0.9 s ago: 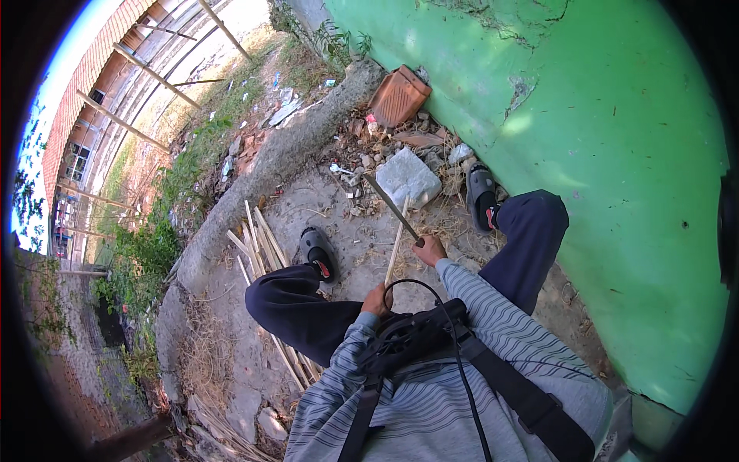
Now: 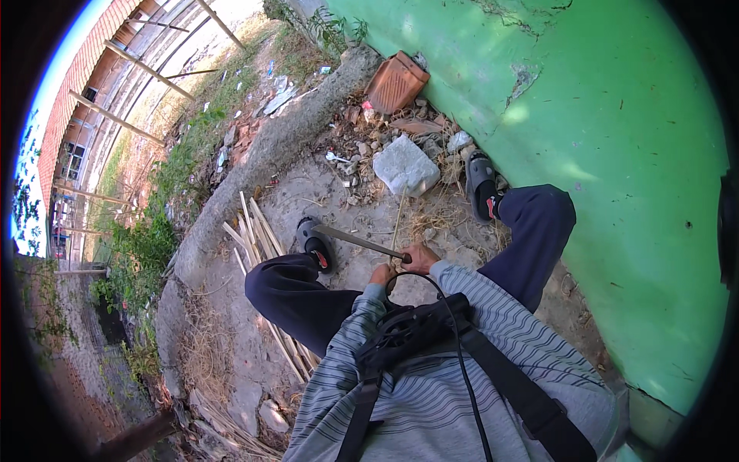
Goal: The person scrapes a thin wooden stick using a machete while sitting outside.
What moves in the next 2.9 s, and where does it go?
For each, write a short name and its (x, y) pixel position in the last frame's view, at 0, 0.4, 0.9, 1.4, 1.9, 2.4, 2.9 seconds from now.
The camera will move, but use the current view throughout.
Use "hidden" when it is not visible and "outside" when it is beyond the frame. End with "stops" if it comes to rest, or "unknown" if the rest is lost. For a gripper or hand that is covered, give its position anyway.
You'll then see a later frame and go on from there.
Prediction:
long metal machete: (361, 243) (369, 229) (373, 224) (358, 242) (356, 242) (367, 230) (360, 241)

